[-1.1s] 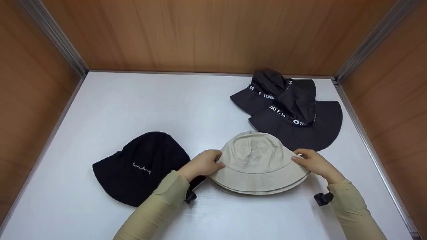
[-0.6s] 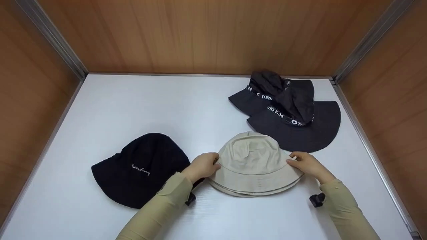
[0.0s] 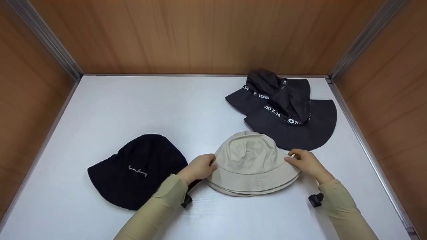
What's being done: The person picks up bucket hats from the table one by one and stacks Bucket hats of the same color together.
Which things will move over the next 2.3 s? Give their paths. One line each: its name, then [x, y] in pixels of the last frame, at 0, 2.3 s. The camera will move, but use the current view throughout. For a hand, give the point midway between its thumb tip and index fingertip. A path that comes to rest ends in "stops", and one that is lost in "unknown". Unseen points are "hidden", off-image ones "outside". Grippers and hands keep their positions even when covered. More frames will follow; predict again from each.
left hand: [213, 167] [197, 174]
right hand: [283, 158] [323, 135]

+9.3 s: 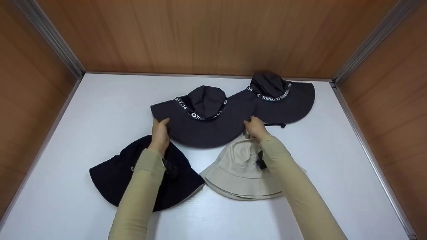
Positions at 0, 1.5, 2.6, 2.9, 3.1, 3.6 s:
left hand: [159, 117] [228, 171] [230, 172] stops
right hand: [246, 118] [268, 158] [286, 119] [286, 119] [286, 120] [282, 120]

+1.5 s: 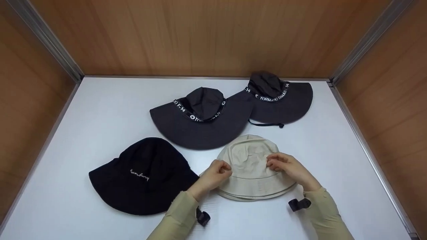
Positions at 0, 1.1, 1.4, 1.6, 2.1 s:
right hand: [268, 158] [285, 119] [284, 119] [285, 120] [280, 120]

